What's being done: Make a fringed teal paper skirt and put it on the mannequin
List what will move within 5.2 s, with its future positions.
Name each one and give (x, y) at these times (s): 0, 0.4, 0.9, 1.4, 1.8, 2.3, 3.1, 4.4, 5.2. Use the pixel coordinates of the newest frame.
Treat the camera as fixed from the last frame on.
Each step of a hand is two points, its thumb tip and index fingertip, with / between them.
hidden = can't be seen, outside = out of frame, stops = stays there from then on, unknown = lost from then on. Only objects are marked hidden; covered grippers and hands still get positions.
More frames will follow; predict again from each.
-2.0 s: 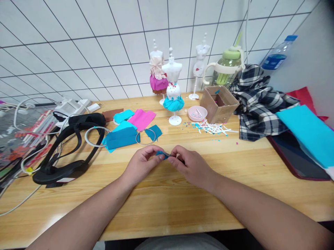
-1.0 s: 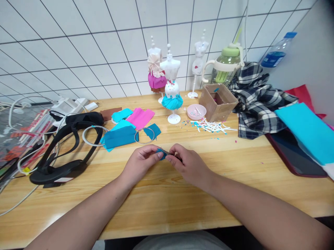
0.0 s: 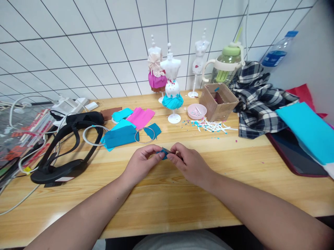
fringed teal paper piece: (165, 153) (164, 154) (163, 151) (166, 157) (165, 161) (162, 158) (167, 159) (172, 169) (168, 155)
black thread snips: (175, 155) (173, 149) (187, 146) (194, 147) (201, 149) stops
left hand: (166, 154)/(165, 155) (165, 152)/(164, 152) (157, 149)/(157, 145) (160, 150)/(162, 142) (164, 154)/(165, 152) (162, 160)/(164, 156) (158, 149)/(156, 135) (169, 165)/(167, 166) (163, 154)/(162, 155)
right hand: (168, 156)/(171, 158) (171, 151)/(174, 153) (178, 146)/(176, 140) (168, 154)/(172, 152) (169, 158)/(171, 155) (171, 156)/(169, 155) (169, 157)/(172, 156) (169, 158)/(167, 149) (176, 141)/(171, 140)

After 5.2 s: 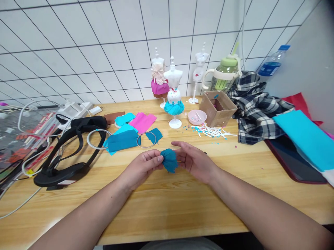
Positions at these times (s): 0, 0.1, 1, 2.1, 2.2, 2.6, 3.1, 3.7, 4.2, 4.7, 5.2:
fringed teal paper piece: (170, 160) (169, 157) (169, 159) (168, 155) (167, 153) (169, 157) (173, 166) (170, 162) (178, 137) (191, 108) (195, 110)
white mannequin with turquoise skirt: (174, 96) (174, 96) (174, 96) (174, 96) (174, 96) (174, 96) (174, 96) (174, 96) (174, 96) (185, 97) (196, 98)
left hand: (165, 158)/(164, 159) (164, 156)/(162, 157) (164, 153)/(166, 155) (161, 151)/(165, 150) (161, 151)/(164, 150) (164, 154)/(164, 155) (171, 165)/(169, 164) (172, 169)/(171, 168) (166, 139)/(165, 131) unknown
right hand: (178, 146)/(173, 145) (177, 149)/(172, 145) (173, 155)/(170, 146) (170, 166)/(170, 144) (171, 165)/(170, 143) (173, 159)/(172, 142) (174, 159)/(173, 142) (173, 160)/(170, 154) (185, 132)/(184, 132) (199, 105)/(195, 107) (203, 103)/(201, 107)

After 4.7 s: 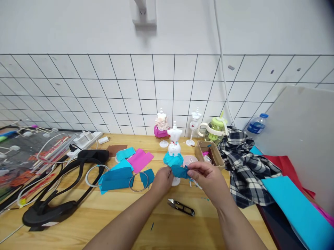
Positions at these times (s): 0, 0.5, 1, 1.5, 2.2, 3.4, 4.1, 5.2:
fringed teal paper piece: (180, 171) (186, 167) (188, 167) (189, 169) (191, 170) (173, 153) (182, 157) (188, 160)
white mannequin with turquoise skirt: (179, 152) (189, 155) (189, 155) (191, 157) (193, 159) (173, 145) (171, 151) (176, 154)
right hand: (186, 172)/(184, 169) (192, 164)/(192, 164) (193, 163)/(194, 164) (194, 163)/(195, 155) (196, 164)/(193, 160) (199, 156)/(197, 155) (186, 164)/(186, 162) (191, 162)/(195, 153)

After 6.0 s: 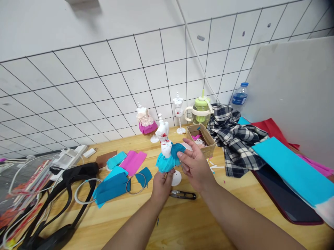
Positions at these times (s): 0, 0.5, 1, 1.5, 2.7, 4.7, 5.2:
fringed teal paper piece: (177, 151) (174, 151) (161, 159) (167, 157) (169, 156) (169, 154) (167, 164)
white mannequin with turquoise skirt: (166, 147) (163, 146) (158, 148) (163, 146) (164, 146) (163, 165) (152, 166)
left hand: (172, 170)/(175, 172) (174, 170)/(176, 175) (172, 170)/(177, 173) (173, 171)/(177, 175) (171, 170)/(175, 173) (174, 171)/(173, 166) (170, 168)/(171, 161)
right hand: (178, 151)/(182, 140) (179, 152)/(181, 141) (184, 151)/(181, 140) (173, 157)/(175, 146) (176, 154)/(175, 155) (178, 160)/(176, 160) (180, 159)/(179, 152)

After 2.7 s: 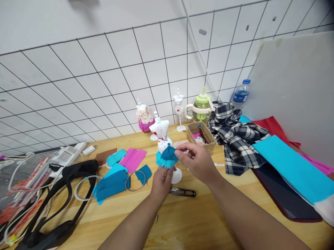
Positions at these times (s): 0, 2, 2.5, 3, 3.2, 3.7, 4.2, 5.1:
fringed teal paper piece: (170, 153) (169, 152) (167, 162) (163, 156) (165, 155) (171, 159) (171, 158) (164, 160)
white mannequin with turquoise skirt: (164, 144) (163, 163) (152, 164) (147, 158) (150, 157) (156, 158) (156, 155) (160, 148)
left hand: (171, 168)/(175, 171) (174, 169)/(173, 164) (170, 166)/(171, 159) (168, 165)/(169, 160) (169, 166)/(171, 161) (171, 170)/(174, 166) (173, 170)/(175, 171) (172, 169)/(176, 176)
right hand: (176, 152)/(175, 152) (178, 157)/(176, 158) (180, 157)/(179, 150) (169, 165)/(170, 160) (171, 161)/(173, 156) (169, 170)/(171, 165) (165, 173)/(166, 167) (169, 160)/(169, 161)

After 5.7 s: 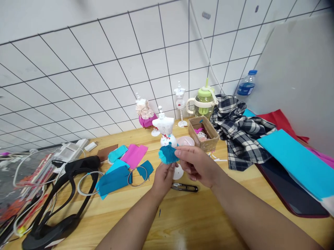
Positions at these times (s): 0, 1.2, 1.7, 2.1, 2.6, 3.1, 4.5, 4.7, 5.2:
fringed teal paper piece: (169, 154) (172, 150) (171, 149) (168, 149) (159, 146) (166, 147) (165, 139) stops
black thread snips: (184, 187) (184, 187) (184, 187) (184, 187) (184, 187) (184, 187) (181, 188) (182, 187) (172, 178)
white mannequin with turquoise skirt: (168, 141) (170, 139) (170, 137) (165, 137) (155, 136) (163, 135) (162, 132) stops
small teal paper rectangle: (146, 169) (146, 169) (146, 169) (146, 169) (146, 169) (146, 169) (146, 172) (149, 174) (161, 187)
thin tape ring: (137, 176) (137, 176) (137, 176) (137, 176) (137, 176) (137, 176) hidden (138, 174) (154, 190)
left hand: (174, 164)/(178, 169) (172, 163)/(176, 165) (171, 163)/(175, 165) (171, 162)/(175, 165) (166, 158)/(170, 162) (169, 160)/(173, 163) (148, 179)/(148, 174) (147, 177)/(151, 175) (161, 187)/(161, 184)
right hand: (172, 153)/(171, 158) (174, 152)/(171, 151) (177, 148)/(176, 151) (178, 147)/(179, 156) (187, 141)/(180, 140) (180, 149)/(174, 150) (184, 189)/(185, 184) (192, 194)/(190, 187) (165, 185)/(169, 184)

